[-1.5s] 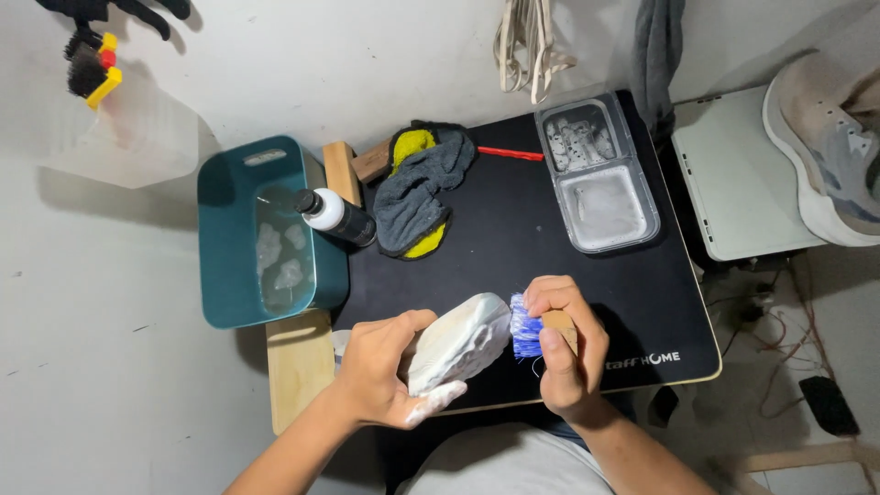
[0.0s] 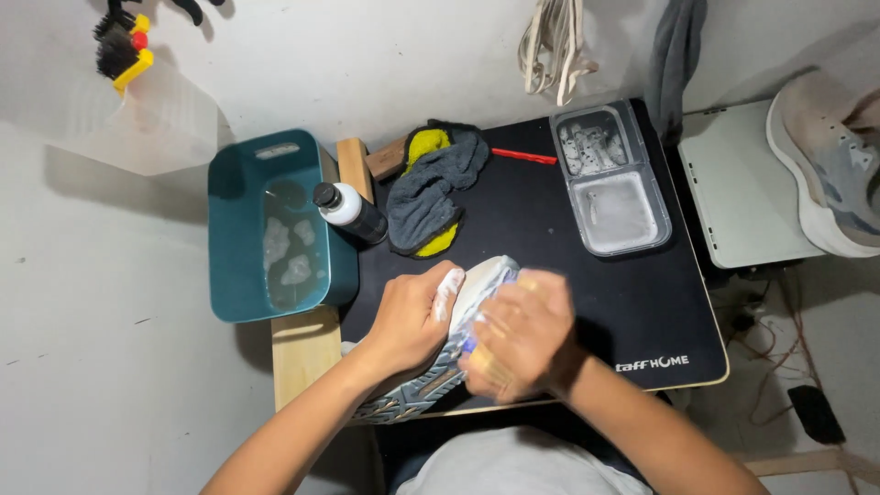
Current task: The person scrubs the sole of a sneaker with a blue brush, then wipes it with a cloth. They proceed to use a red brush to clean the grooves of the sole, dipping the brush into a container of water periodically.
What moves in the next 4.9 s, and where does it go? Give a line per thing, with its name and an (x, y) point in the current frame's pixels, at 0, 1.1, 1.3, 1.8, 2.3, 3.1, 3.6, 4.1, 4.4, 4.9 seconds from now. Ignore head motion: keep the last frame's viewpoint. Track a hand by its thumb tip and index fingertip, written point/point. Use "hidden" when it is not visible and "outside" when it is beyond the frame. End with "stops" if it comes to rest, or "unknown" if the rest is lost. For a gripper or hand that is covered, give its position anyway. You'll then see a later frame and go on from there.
white sneaker with blue-gray and orange sole: (433, 351) (445, 335) (441, 355) (448, 347) (453, 352) (446, 362) (444, 340) (468, 333) stops
wooden brush with blue bristles: (492, 344) (467, 362) (509, 297) (574, 264) (602, 284) (599, 348) (587, 343) (612, 352) (614, 356) (615, 362)
left hand: (453, 277)/(456, 298) (448, 260)/(447, 291) (449, 267)/(450, 302) (426, 274)/(448, 299) (412, 310)/(431, 326) (470, 355)/(467, 355) (491, 343)/(482, 329) (542, 370)/(518, 351) (517, 360)/(508, 348) (499, 360)/(503, 352)
right hand: (463, 330)/(488, 311) (425, 392)/(444, 382) (480, 308)/(500, 280) (595, 228)/(567, 252) (648, 239)/(607, 262) (601, 343)/(578, 338) (583, 354)/(575, 332) (610, 346)/(599, 346) (611, 351)/(603, 351) (612, 358)/(604, 356)

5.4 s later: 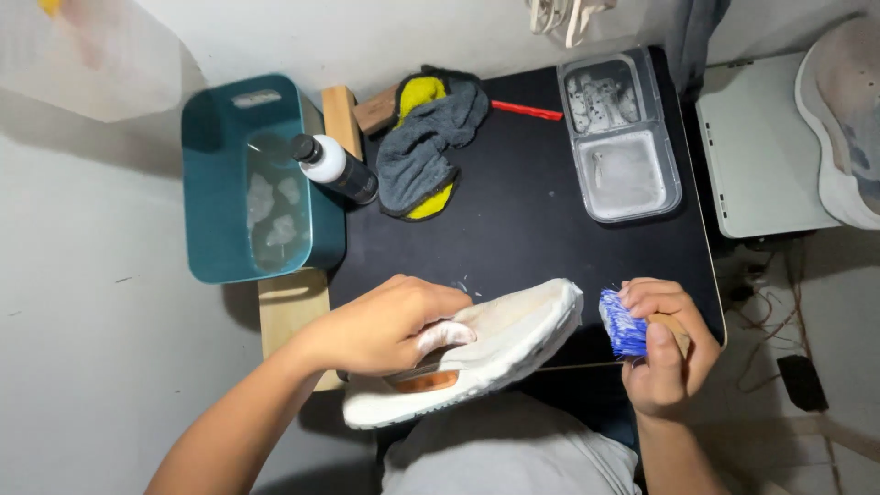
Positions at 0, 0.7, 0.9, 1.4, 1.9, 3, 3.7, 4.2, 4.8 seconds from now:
white sneaker with blue-gray and orange sole: (461, 355) (445, 304) (437, 304) (431, 307) (441, 305) stops
wooden brush with blue bristles: (641, 327) (522, 296) (457, 337) (484, 283) (509, 242) (493, 282) (484, 358) (515, 286) (523, 241)
left hand: (471, 332)/(432, 338) (464, 385)/(430, 284) (409, 351)/(424, 276) (423, 361)/(416, 290) (428, 362)/(415, 295) (450, 355)/(410, 296) (445, 355)/(411, 295) (440, 358)/(413, 299) (441, 361)/(411, 299)
right hand: (654, 328)/(633, 319) (504, 291)/(522, 288) (421, 334)/(452, 311) (454, 273)/(485, 270) (482, 228)/(502, 231) (468, 275)/(489, 278) (454, 366)/(477, 345) (485, 283)/(507, 274) (494, 228)/(513, 236)

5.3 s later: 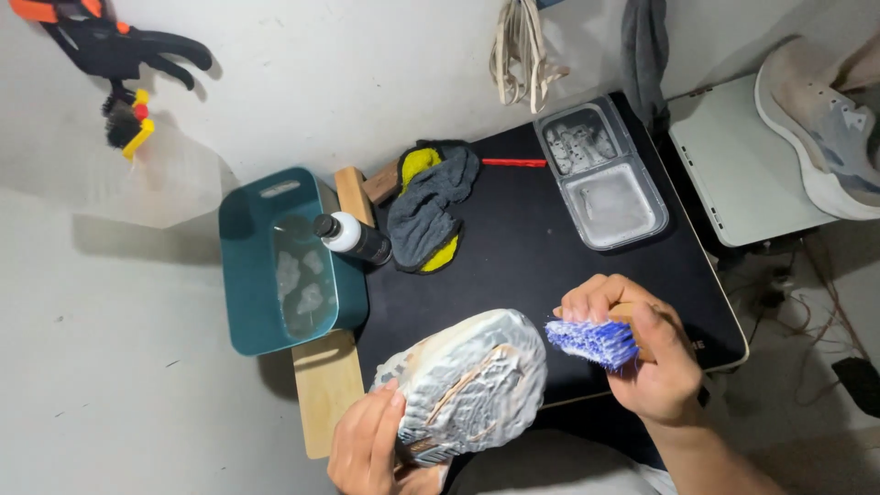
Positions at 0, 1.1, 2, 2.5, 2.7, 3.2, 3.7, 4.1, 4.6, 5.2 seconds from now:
white sneaker with blue-gray and orange sole: (458, 385) (429, 319) (440, 346) (446, 340) (439, 334) (430, 331) (423, 347) (381, 362) (370, 366) (434, 379)
wooden brush with blue bristles: (602, 337) (547, 274) (486, 305) (500, 290) (488, 300) (471, 324) (497, 212) stops
gray and yellow cloth: (429, 206) (429, 206) (429, 206) (429, 206) (429, 206) (429, 206) (429, 206) (416, 209) (423, 143) (608, 302)
left hand: (436, 451)/(399, 397) (480, 355)/(366, 303) (491, 379)/(418, 310) (491, 370)/(425, 299) (486, 363)/(420, 291) (481, 364)/(418, 294) (460, 389)/(374, 326) (426, 396)/(325, 348) (419, 414)/(308, 348) (479, 407)/(437, 321)
right hand: (640, 308)/(595, 329) (571, 288)/(547, 253) (465, 323)/(478, 279) (483, 299)/(488, 267) (481, 335)/(472, 278) (458, 351)/(451, 301) (464, 234)/(485, 206) (434, 215)/(442, 164) (511, 125)/(496, 109) (616, 279)/(607, 256)

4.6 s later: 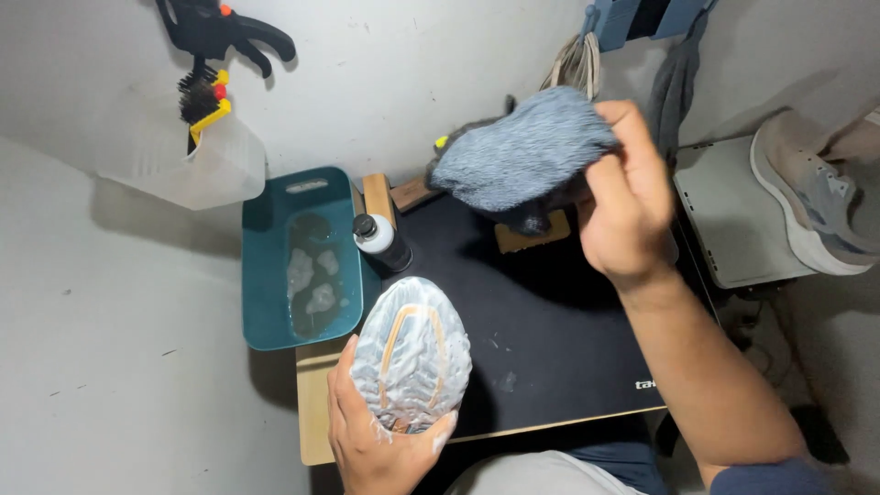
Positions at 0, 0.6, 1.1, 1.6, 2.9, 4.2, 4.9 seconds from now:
white sneaker with blue-gray and orange sole: (408, 364) (457, 385) (455, 378) (451, 386) (453, 383) (470, 348) (470, 356)
gray and yellow cloth: (523, 154) (640, 323) (518, 320) (488, 329) (513, 332) (515, 343) (551, 339)
left hand: (451, 416)/(351, 340) (496, 417)/(469, 328) (471, 421)/(442, 356) (471, 425)/(445, 361) (471, 415)/(444, 352) (487, 402)/(450, 351) (485, 403)/(456, 347)
right hand: (588, 150)/(578, 133) (639, 305)/(631, 282) (509, 365)/(487, 317) (468, 331)/(468, 320) (507, 365)/(485, 340) (482, 364)/(475, 347) (529, 349)/(537, 361)

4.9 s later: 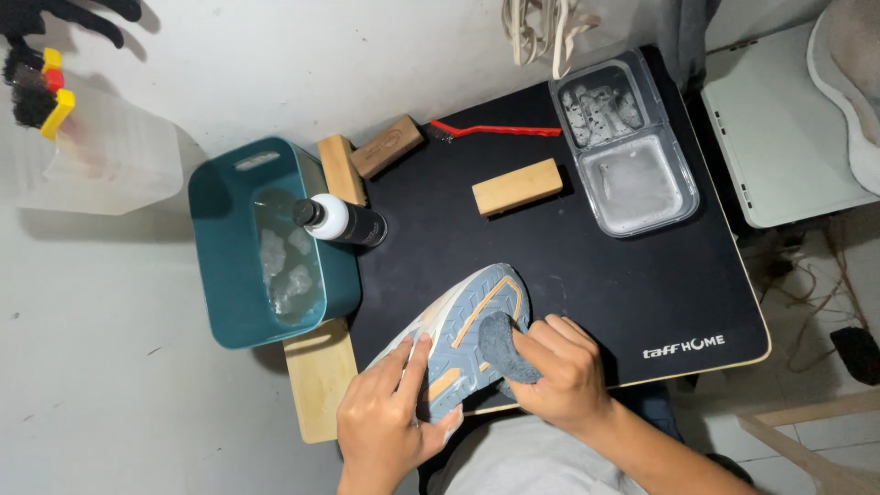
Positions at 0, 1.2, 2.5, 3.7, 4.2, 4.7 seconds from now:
gray and yellow cloth: (512, 351) (511, 302) (511, 362) (522, 354) (531, 344) (518, 294)
left hand: (461, 396)/(425, 339) (462, 395)/(421, 334) (456, 395)/(416, 338) (446, 394)/(416, 332) (440, 393)/(413, 322) (448, 391)/(419, 328)
right hand: (504, 341)/(514, 354) (519, 324)/(511, 297) (509, 370)/(529, 389) (513, 366)/(545, 386) (523, 354)/(548, 374) (508, 312)/(528, 315)

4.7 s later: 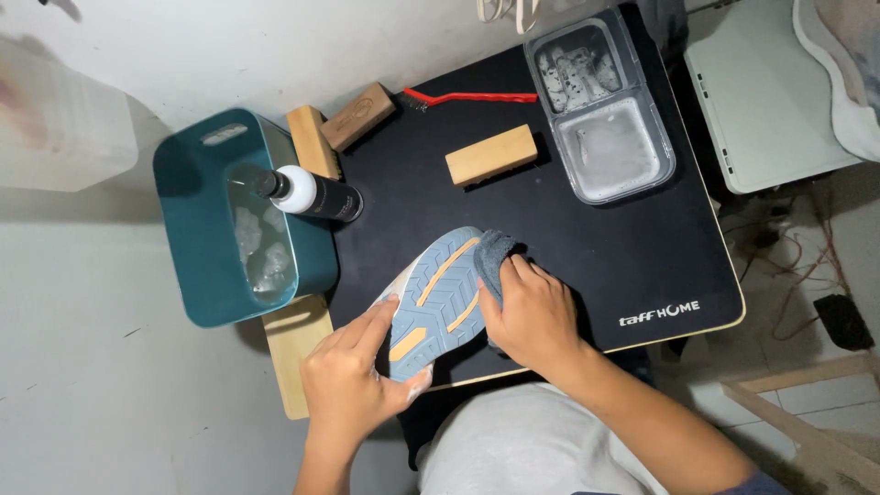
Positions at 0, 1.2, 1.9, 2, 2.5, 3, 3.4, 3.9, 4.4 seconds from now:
white sneaker with blue-gray and orange sole: (424, 309) (417, 315) (412, 320) (413, 323) (402, 363) (370, 361) (359, 365) (379, 346) (385, 336)
gray and yellow cloth: (500, 268) (495, 238) (506, 281) (510, 304) (522, 353) (496, 208) (372, 189) stops
thin red brush: (470, 96) (470, 96) (470, 96) (470, 96) (470, 96) (470, 96) (470, 96) (454, 99) (539, 122)
left hand: (424, 364)/(393, 302) (437, 362)/(394, 308) (430, 375)/(392, 318) (425, 381)/(385, 327) (408, 424)/(348, 381) (382, 426)/(350, 368) (379, 419)/(361, 361) (400, 389)/(369, 339) (401, 384)/(364, 325)
right hand: (484, 285)/(505, 287) (483, 251)/(496, 226) (494, 286)/(517, 295) (503, 300)/(518, 307) (501, 370)/(523, 380) (503, 189)/(498, 140) (378, 184)/(392, 175) (485, 92)/(482, 97) (574, 144)/(563, 121)

